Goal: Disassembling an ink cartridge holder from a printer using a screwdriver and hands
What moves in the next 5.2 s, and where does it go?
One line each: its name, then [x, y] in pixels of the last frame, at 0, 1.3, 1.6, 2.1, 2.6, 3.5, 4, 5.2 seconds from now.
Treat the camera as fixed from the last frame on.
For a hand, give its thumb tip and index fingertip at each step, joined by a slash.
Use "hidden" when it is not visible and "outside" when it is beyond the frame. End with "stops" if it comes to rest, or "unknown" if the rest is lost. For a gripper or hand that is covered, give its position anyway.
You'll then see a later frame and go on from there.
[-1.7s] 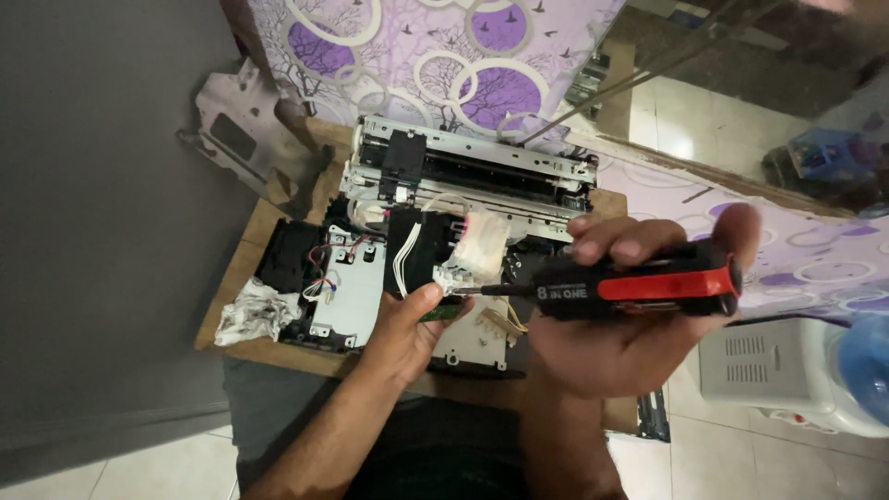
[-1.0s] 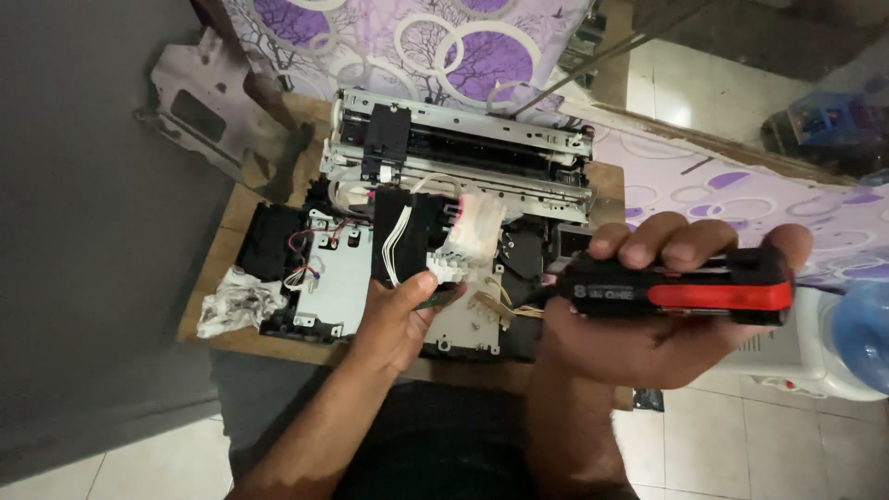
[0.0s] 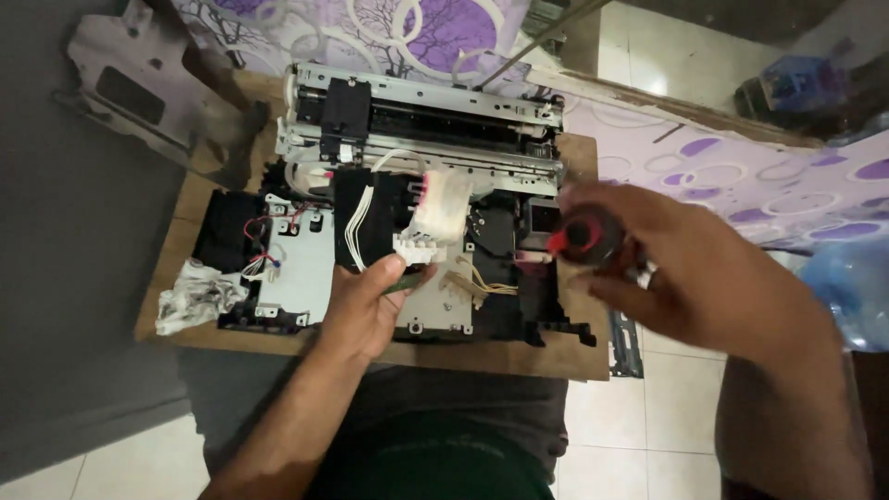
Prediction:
black and red multi-bit screwdriver: [594, 239] [494, 263] [493, 265] [666, 226] [673, 234] [605, 240] [602, 263] [604, 274]
left hand: [398, 262]/[388, 251] [400, 262]/[354, 299] [401, 263]/[372, 288] [406, 263]/[375, 285] [403, 264]/[398, 243] [401, 262]/[395, 229] [392, 262]/[387, 225] [396, 264]/[382, 212]
right hand: [583, 290]/[564, 218] [453, 333]/[506, 233] [448, 318]/[509, 225] [673, 251]/[658, 204] [714, 257]/[618, 224] [653, 270]/[562, 217] [605, 292]/[705, 249] [751, 311]/[702, 241]

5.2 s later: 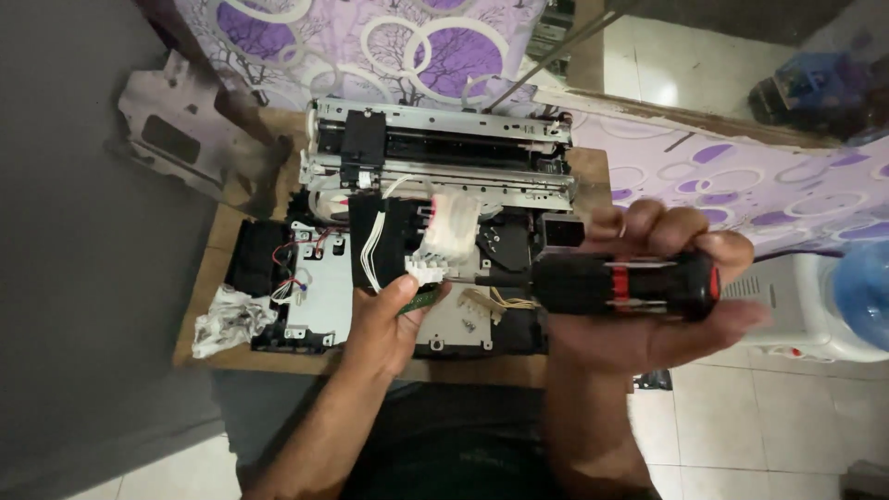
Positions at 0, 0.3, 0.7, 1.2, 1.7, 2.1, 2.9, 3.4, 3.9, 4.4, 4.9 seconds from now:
black and red multi-bit screwdriver: [611, 285] [609, 270] [607, 274] [609, 268] [603, 264] [607, 270] [607, 264] [598, 247] [606, 282] [605, 263] [596, 266]
left hand: [413, 281]/[398, 232] [410, 280]/[396, 243] [412, 282]/[398, 240] [411, 280]/[403, 265] [405, 282]/[401, 253] [401, 283]/[404, 261] [403, 282]/[400, 255] [406, 279]/[405, 247] [404, 280]/[392, 235] [404, 280]/[399, 253] [402, 278]/[397, 287]
right hand: [756, 316]/[704, 250] [736, 237]/[713, 212] [750, 300]/[704, 247] [737, 279]/[707, 242] [733, 244]/[725, 170] [752, 310]/[701, 239] [742, 302]/[693, 223] [725, 234]/[718, 181] [728, 335]/[675, 235] [747, 324]/[695, 231] [718, 273]/[671, 189]

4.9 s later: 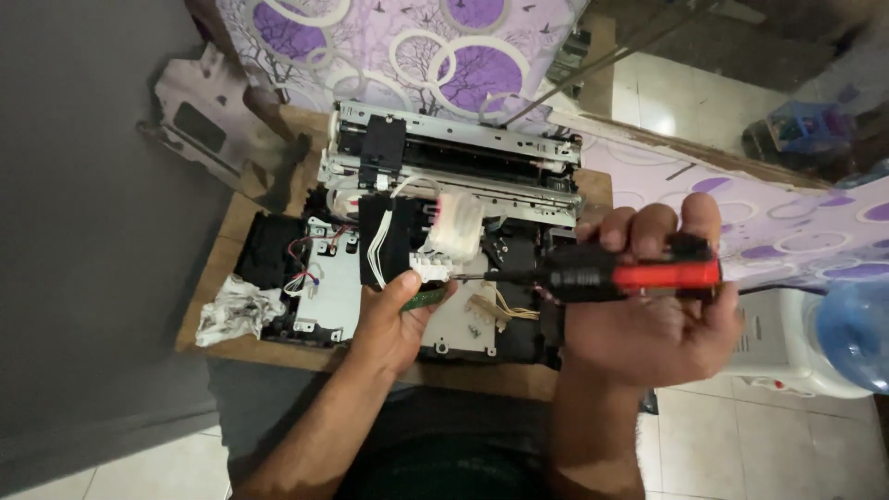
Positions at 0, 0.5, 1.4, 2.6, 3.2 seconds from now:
black and red multi-bit screwdriver: [614, 274] [618, 290] [617, 273] [627, 306] [610, 297]
left hand: [415, 277]/[409, 287] [410, 278]/[409, 260] [417, 279]/[412, 290] [421, 280]/[411, 247] [420, 279]/[402, 233]
right hand: [729, 286]/[691, 205] [738, 354]/[704, 259] [747, 281]/[750, 195] [742, 340]/[716, 285] [707, 293]/[688, 267]

